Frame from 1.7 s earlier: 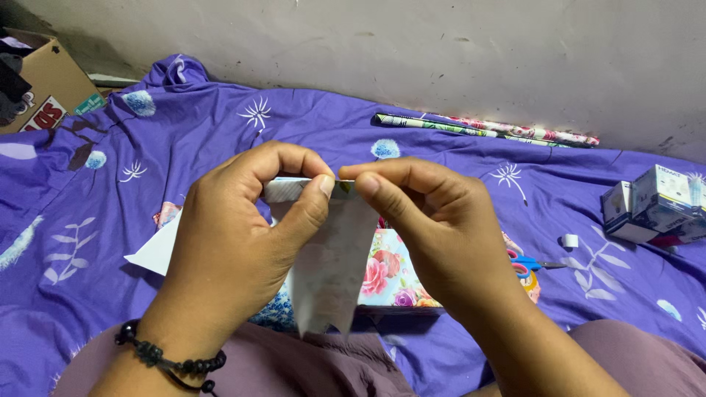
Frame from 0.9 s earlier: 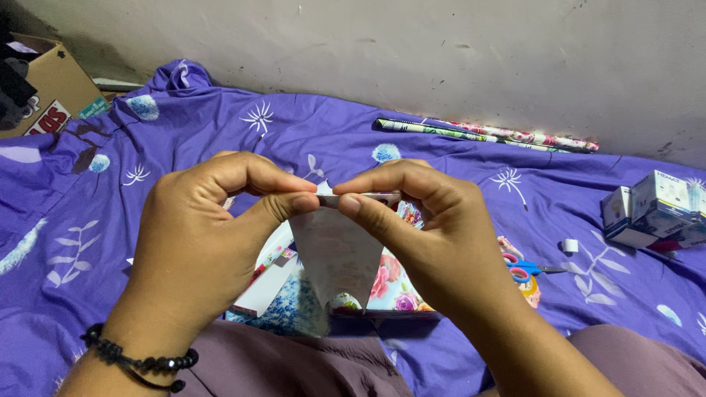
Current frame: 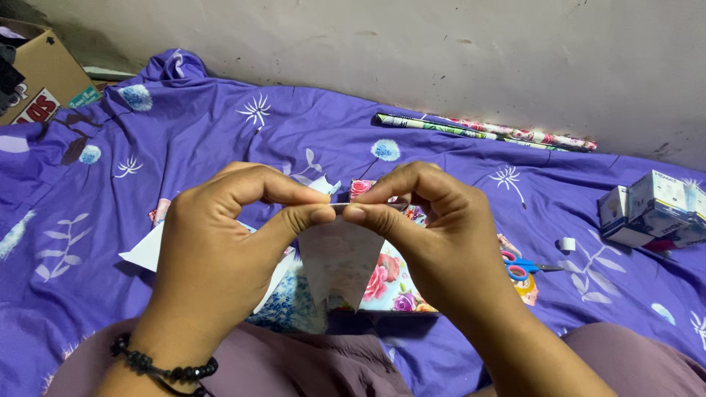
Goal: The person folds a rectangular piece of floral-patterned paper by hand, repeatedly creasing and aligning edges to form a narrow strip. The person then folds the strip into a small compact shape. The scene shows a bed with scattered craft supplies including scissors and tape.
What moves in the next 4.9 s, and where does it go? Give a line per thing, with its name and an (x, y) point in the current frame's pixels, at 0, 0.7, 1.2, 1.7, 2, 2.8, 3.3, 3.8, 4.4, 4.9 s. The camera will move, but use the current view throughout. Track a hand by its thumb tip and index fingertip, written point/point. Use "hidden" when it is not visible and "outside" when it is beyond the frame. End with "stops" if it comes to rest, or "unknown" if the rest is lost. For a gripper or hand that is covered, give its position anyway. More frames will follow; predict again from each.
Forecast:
floral wrapping paper strip: (340, 251) (324, 242) (294, 256) (260, 286) (259, 240) (269, 174) (266, 167) (285, 141) (304, 130) (304, 157)
left hand: (323, 211)/(313, 202) (321, 200)/(316, 191) (293, 208)/(290, 190) (219, 192)/(241, 182) (244, 204)/(235, 167) (263, 179)/(290, 198) (270, 190)/(284, 179) (266, 179)/(277, 163) (256, 176)/(273, 172) (254, 183)/(267, 177)
right hand: (352, 214)/(363, 209) (349, 205)/(356, 186) (316, 207)/(316, 191) (294, 200)/(281, 185) (285, 202)/(288, 191) (292, 210)/(298, 190) (302, 201)/(293, 176) (294, 201)/(285, 177) (296, 199)/(291, 170) (294, 224)/(283, 187)

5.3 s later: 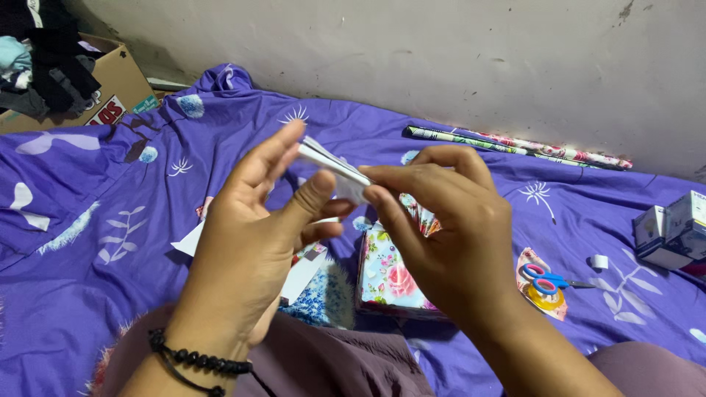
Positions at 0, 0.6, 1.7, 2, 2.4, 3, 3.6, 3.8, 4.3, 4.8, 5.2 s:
floral wrapping paper strip: (340, 176) (333, 198) (356, 198) (355, 198) (367, 195) (368, 244) (349, 238) (351, 230) (347, 232) (341, 267) (342, 244)
left hand: (323, 177)/(299, 129) (300, 162)/(302, 116) (350, 189)/(347, 170) (349, 185)/(342, 171) (333, 164)/(279, 153) (350, 172)/(357, 160) (340, 171)/(334, 134) (321, 158)/(330, 145) (316, 155)/(322, 149) (338, 163)/(343, 162) (346, 172)/(346, 174)
right hand: (368, 194)/(370, 169) (359, 203)/(368, 160) (378, 198)/(387, 181) (379, 204)/(383, 179) (385, 182)/(396, 168) (402, 174)/(415, 155) (396, 175)/(395, 159) (400, 172)/(401, 157) (403, 172)/(401, 156) (376, 185)/(376, 159) (378, 190)/(382, 173)

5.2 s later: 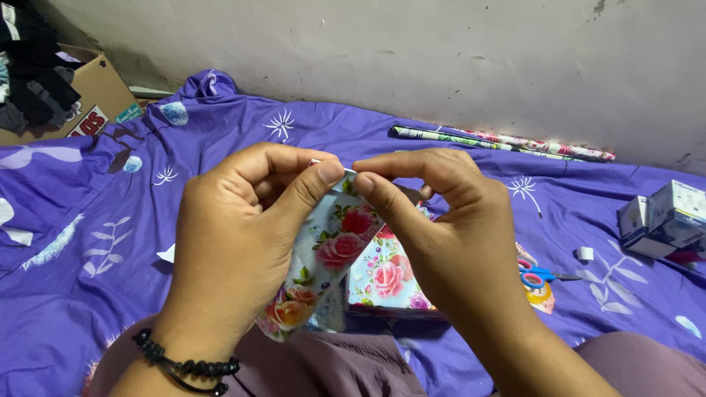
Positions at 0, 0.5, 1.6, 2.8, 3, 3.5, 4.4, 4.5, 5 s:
floral wrapping paper strip: (329, 243) (331, 236) (316, 244) (338, 243) (347, 245) (357, 243) (323, 249) (318, 260) (289, 238)
left hand: (330, 169)/(331, 172) (334, 177)/(337, 191) (320, 166)/(325, 170) (341, 179)/(350, 177) (336, 174)/(345, 177) (341, 169)/(362, 177) (306, 167)/(311, 173) (307, 162)/(314, 167) (312, 165)/(313, 172)
right hand: (363, 186)/(368, 169) (359, 191)/(366, 187) (370, 186)/(364, 181) (375, 187)/(370, 184) (385, 182)/(382, 187) (393, 182)/(391, 183) (375, 176)/(371, 181) (371, 168)/(367, 174) (341, 167)/(338, 168)

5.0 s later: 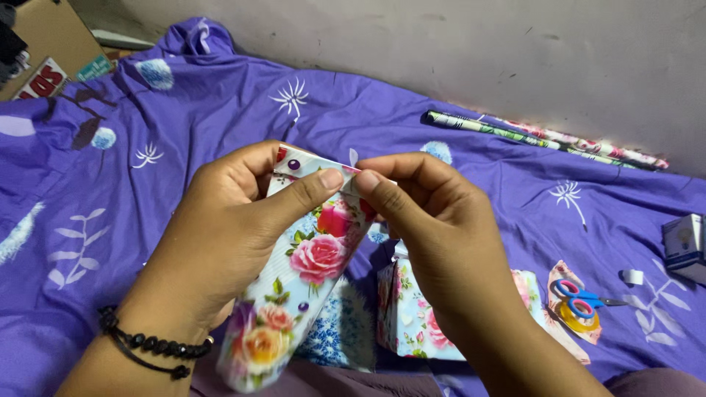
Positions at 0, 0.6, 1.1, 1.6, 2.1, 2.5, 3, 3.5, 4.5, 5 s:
floral wrapping paper strip: (303, 265) (306, 239) (317, 254) (325, 259) (314, 260) (339, 264) (349, 299) (346, 234) (323, 256) (334, 262)
left hand: (331, 176)/(330, 181) (319, 164)/(327, 173) (315, 172)/(331, 179) (321, 177)/(336, 181) (308, 169)/(327, 174) (344, 172)/(354, 180) (368, 239)/(341, 149) (347, 193)/(340, 120) (310, 171)/(291, 173) (321, 174)/(344, 170)
right hand: (366, 179)/(360, 176) (348, 166)/(342, 166) (356, 171)/(350, 167) (364, 174)/(358, 169) (362, 179)/(356, 143) (378, 181)/(361, 140) (392, 202)/(366, 195) (370, 211)/(356, 172) (383, 193)/(380, 159) (384, 191)/(379, 175)

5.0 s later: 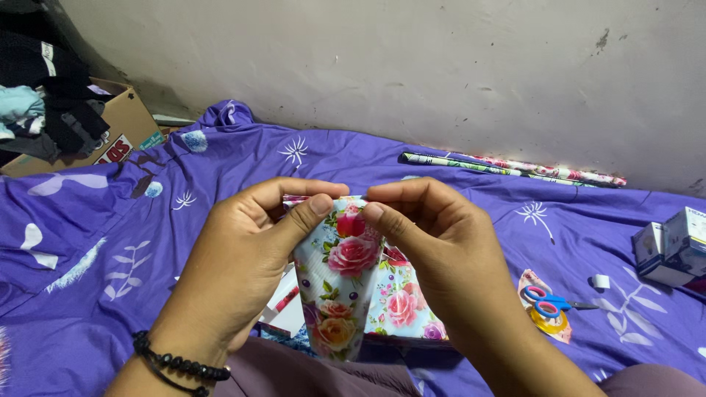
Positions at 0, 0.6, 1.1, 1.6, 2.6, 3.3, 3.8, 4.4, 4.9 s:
floral wrapping paper strip: (336, 270) (340, 275) (335, 275) (326, 266) (338, 283) (332, 279) (332, 278) (345, 273) (351, 281)
left hand: (325, 199)/(344, 198) (339, 212)/(348, 203) (337, 214)/(344, 203) (341, 215)/(344, 204) (343, 227)/(345, 226) (312, 218)/(316, 210) (313, 212)/(312, 209) (327, 219)/(324, 215) (346, 225)/(341, 221)
right hand: (375, 213)/(372, 203) (369, 215)/(362, 209) (373, 217)/(362, 201) (366, 217)/(356, 218) (363, 218)/(359, 225) (362, 219)/(358, 227) (360, 220)/(356, 226) (372, 221)/(370, 222) (368, 224)/(366, 227)

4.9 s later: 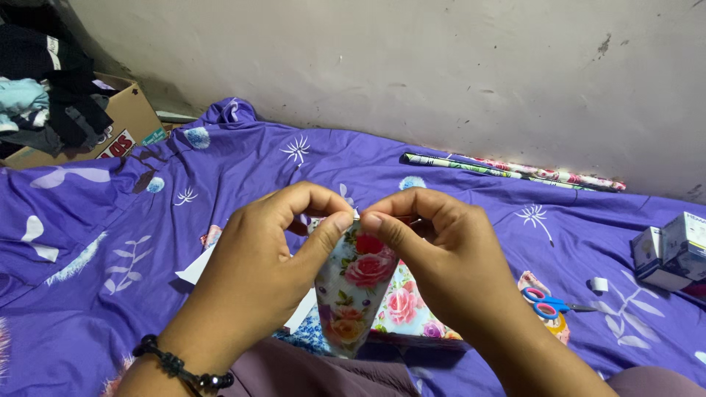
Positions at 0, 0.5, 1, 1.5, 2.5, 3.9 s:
floral wrapping paper strip: (353, 278) (351, 288) (345, 277) (340, 277) (325, 290) (334, 297)
left hand: (349, 222)/(344, 218) (350, 218)/(342, 215) (323, 220)/(315, 217) (330, 221)/(326, 211) (313, 222)/(336, 220) (333, 224)/(342, 206)
right hand: (371, 221)/(369, 224) (368, 222)/(363, 223) (375, 221)/(379, 225) (367, 225)/(362, 224) (374, 231)/(364, 217) (370, 221)/(362, 198)

